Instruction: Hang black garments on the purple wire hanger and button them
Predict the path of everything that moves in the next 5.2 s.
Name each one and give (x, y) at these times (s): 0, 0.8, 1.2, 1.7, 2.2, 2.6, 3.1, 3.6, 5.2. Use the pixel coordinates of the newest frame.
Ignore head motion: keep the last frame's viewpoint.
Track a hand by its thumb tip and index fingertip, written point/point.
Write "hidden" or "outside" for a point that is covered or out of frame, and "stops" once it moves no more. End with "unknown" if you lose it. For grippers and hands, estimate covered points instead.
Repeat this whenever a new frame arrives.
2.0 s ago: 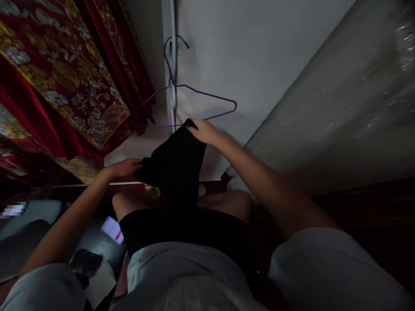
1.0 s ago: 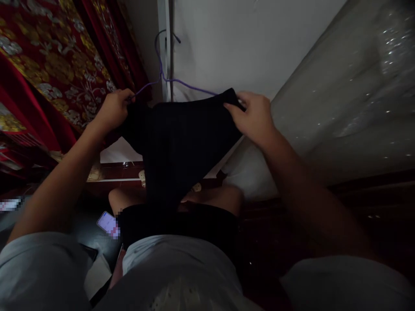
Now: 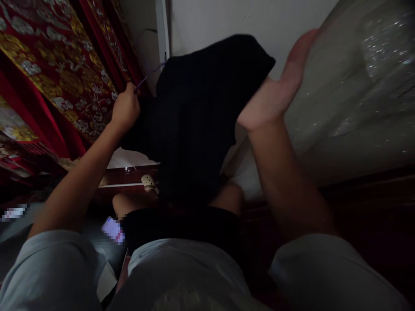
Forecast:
black short-sleeved top: (195, 121) (145, 197) (154, 166) (171, 143) (173, 146) (176, 142) stops
purple wire hanger: (159, 73) (152, 151) (160, 116) (167, 84) (170, 101) (176, 103) stops
left hand: (140, 94)/(141, 94) (182, 138)/(188, 143) (135, 110)/(145, 85) (159, 145)/(171, 129) (173, 147)/(163, 157) (187, 157)/(180, 175) (181, 165)/(181, 182) (177, 172)/(171, 159) (147, 105)/(148, 106)
right hand: (314, 36)/(234, 49) (163, 159)/(164, 131) (186, 147)/(193, 115) (192, 116)/(210, 87) (192, 128)/(199, 94) (188, 163)/(185, 173) (180, 168)/(181, 182) (183, 169)/(182, 178) (175, 142)/(178, 150)

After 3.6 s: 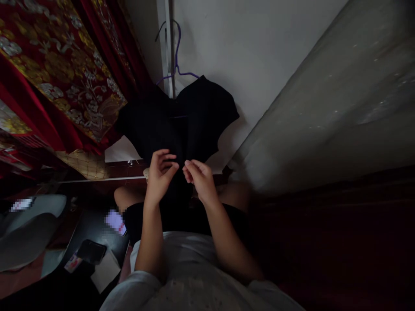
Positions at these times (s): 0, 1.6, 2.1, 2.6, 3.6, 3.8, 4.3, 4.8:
black short-sleeved top: (176, 134) (175, 134) (180, 133) (167, 165) (177, 165) (179, 156) (174, 157) (171, 154)
purple wire hanger: (177, 86) (177, 86) (177, 86) (177, 86) (177, 86) (177, 86) (186, 83) (170, 86)
left hand: (179, 165)/(171, 151) (143, 90)/(144, 92) (148, 143)/(146, 152) (167, 133)/(167, 137) (143, 169)/(147, 170) (138, 153)/(141, 154) (148, 108)/(155, 95) (137, 93)/(140, 98)
right hand: (185, 161)/(184, 171) (177, 133)/(179, 142) (182, 132)/(184, 142) (169, 163)/(165, 156) (200, 116)/(195, 113) (217, 107)/(212, 110) (220, 107)/(216, 103) (205, 95)/(204, 97)

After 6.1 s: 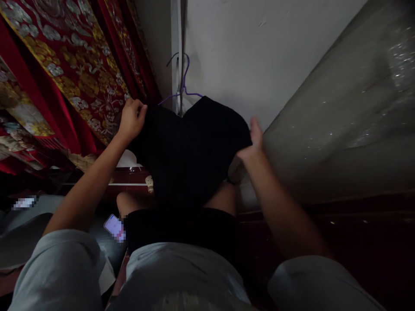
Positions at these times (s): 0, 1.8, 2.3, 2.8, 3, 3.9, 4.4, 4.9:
black short-sleeved top: (185, 149) (173, 137) (180, 143) (175, 133) (178, 134) (180, 144) stops
purple wire hanger: (184, 99) (165, 75) (171, 78) (176, 81) (177, 82) (180, 106) stops
left hand: (149, 105)/(145, 110) (164, 149)/(164, 131) (168, 156)/(167, 151) (165, 148)/(160, 145) (161, 151)/(152, 144) (170, 171)/(159, 163) (172, 173)/(164, 165) (176, 178)/(166, 166)
right hand: (242, 105)/(222, 116) (233, 75)/(214, 90) unknown

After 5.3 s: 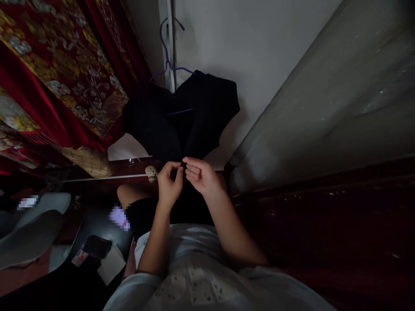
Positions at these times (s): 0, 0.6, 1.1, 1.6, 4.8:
black short-sleeved top: (180, 128) (176, 129) (177, 131) (167, 131) (183, 134)
left hand: (182, 168)/(183, 168) (183, 164)/(188, 165) (173, 88)/(169, 96) (115, 70)/(121, 88) (137, 94)/(139, 91)
right hand: (181, 157)/(187, 162) (180, 84)/(184, 87) (169, 92)/(178, 97) (171, 138)/(177, 136) (215, 83)/(226, 82)

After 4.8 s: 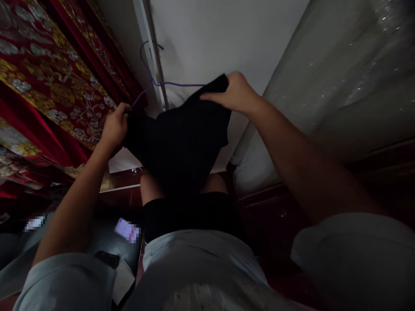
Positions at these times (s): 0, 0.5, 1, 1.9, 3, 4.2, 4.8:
black short-sleeved top: (178, 143) (189, 130) (179, 138) (151, 204) (172, 133) (174, 138) (178, 135)
purple wire hanger: (159, 92) (160, 89) (154, 91) (144, 134) (173, 77) (170, 95) (170, 95)
left hand: (130, 111)/(132, 108) (134, 107)/(132, 117) (132, 103)/(131, 107) (172, 115)/(181, 112) (164, 138)/(167, 116) (177, 174)/(168, 163) (181, 174)/(174, 164)

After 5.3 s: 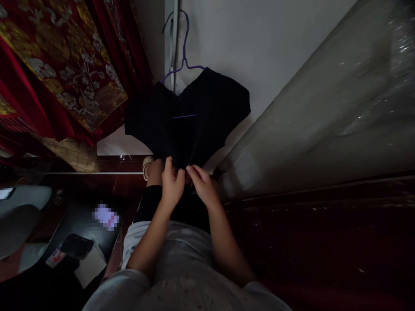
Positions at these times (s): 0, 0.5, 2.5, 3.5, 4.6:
black short-sleeved top: (184, 128) (184, 128) (182, 142) (178, 159) (176, 150)
purple wire hanger: (184, 81) (184, 81) (184, 81) (184, 81) (197, 84)
left hand: (183, 169)/(179, 160) (184, 173)/(179, 167) (147, 137)/(144, 145) (152, 170)/(147, 172) (152, 98)/(158, 93)
right hand: (186, 167)/(188, 176) (182, 169)/(182, 176) (180, 132)/(182, 137) (184, 116)/(184, 115) (208, 114)/(216, 121)

